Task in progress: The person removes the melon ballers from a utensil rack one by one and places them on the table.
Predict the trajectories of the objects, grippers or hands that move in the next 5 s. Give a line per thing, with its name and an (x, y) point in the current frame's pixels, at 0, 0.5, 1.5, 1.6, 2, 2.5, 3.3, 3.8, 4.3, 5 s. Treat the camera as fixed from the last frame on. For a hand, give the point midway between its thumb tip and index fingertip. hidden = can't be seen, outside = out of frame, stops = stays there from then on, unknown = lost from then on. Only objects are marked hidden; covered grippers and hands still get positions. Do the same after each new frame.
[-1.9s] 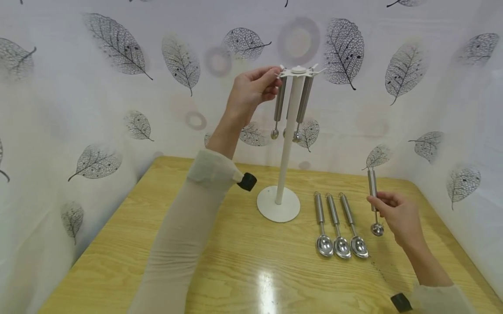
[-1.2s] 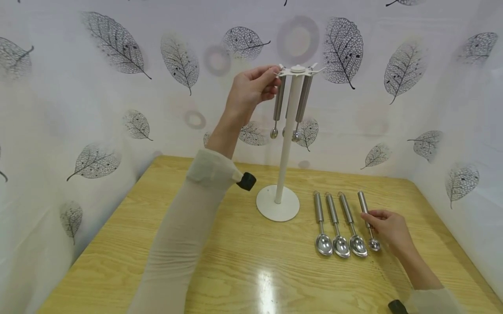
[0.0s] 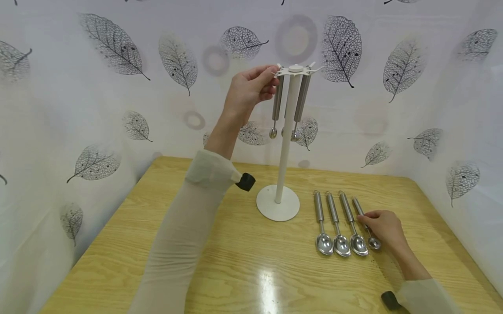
steel melon baller: (300, 106) (300, 106) (300, 106) (300, 106) (300, 106) (300, 106) (300, 106) (307, 108) (307, 106) (328, 104)
right hand: (362, 218) (362, 217) (366, 207) (363, 203) (347, 176) (327, 145) (315, 116) (306, 110) (303, 108) (322, 106)

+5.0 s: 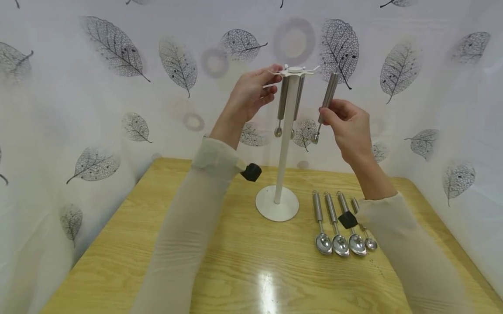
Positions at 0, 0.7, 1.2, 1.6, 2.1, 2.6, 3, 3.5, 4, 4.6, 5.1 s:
steel melon baller: (326, 105) (368, 140) (393, 164) (399, 179) (400, 189) (396, 197) (394, 203) (385, 211) (379, 218) (375, 223) (372, 223)
right hand: (320, 107) (361, 145) (386, 171) (396, 184) (396, 193) (392, 199) (387, 205) (383, 210) (376, 216) (373, 221) (371, 222)

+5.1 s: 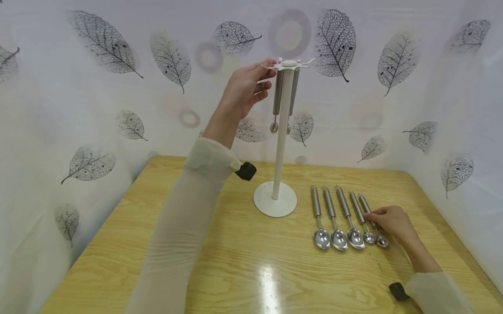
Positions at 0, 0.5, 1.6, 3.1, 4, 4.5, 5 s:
steel melon baller: (292, 100) (292, 100) (292, 100) (292, 100) (306, 97) (330, 106) (341, 123)
right hand: (370, 217) (371, 216) (344, 156) (294, 96) (301, 97) (323, 108) (335, 126)

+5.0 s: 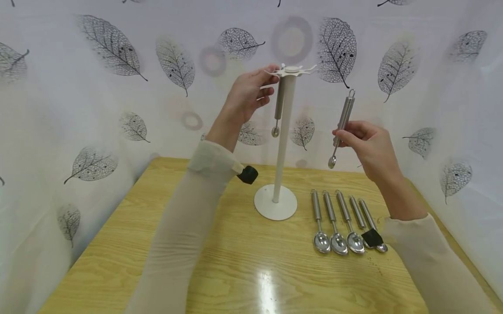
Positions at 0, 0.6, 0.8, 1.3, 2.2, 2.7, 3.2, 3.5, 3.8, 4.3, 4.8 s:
steel melon baller: (342, 127) (358, 148) (364, 155) (376, 173) (390, 196) (391, 210) (390, 220) (388, 225) (385, 227) (383, 225) (382, 223)
right hand: (336, 130) (352, 152) (358, 159) (372, 176) (385, 195) (389, 207) (388, 216) (384, 221) (381, 222) stops

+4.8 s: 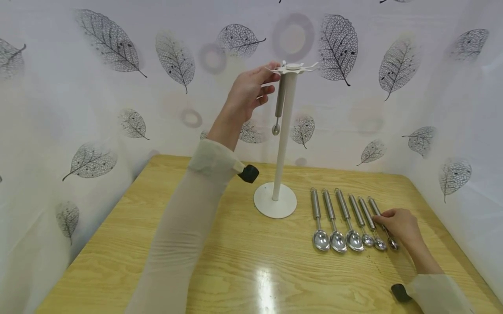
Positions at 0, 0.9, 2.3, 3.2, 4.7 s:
steel melon baller: (279, 102) (279, 102) (279, 102) (283, 103) (336, 120)
right hand: (379, 218) (381, 201) (319, 119) (289, 99) (331, 123)

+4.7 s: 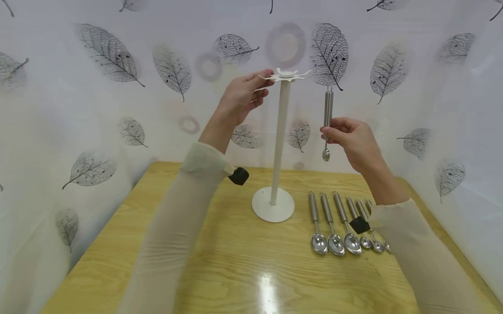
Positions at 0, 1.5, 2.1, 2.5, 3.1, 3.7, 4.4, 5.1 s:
steel melon baller: (327, 124) (398, 191) (400, 214) (399, 221) (395, 224) stops
right hand: (323, 126) (391, 191) (398, 212) (397, 217) (392, 222) (392, 223) (392, 224) (390, 211)

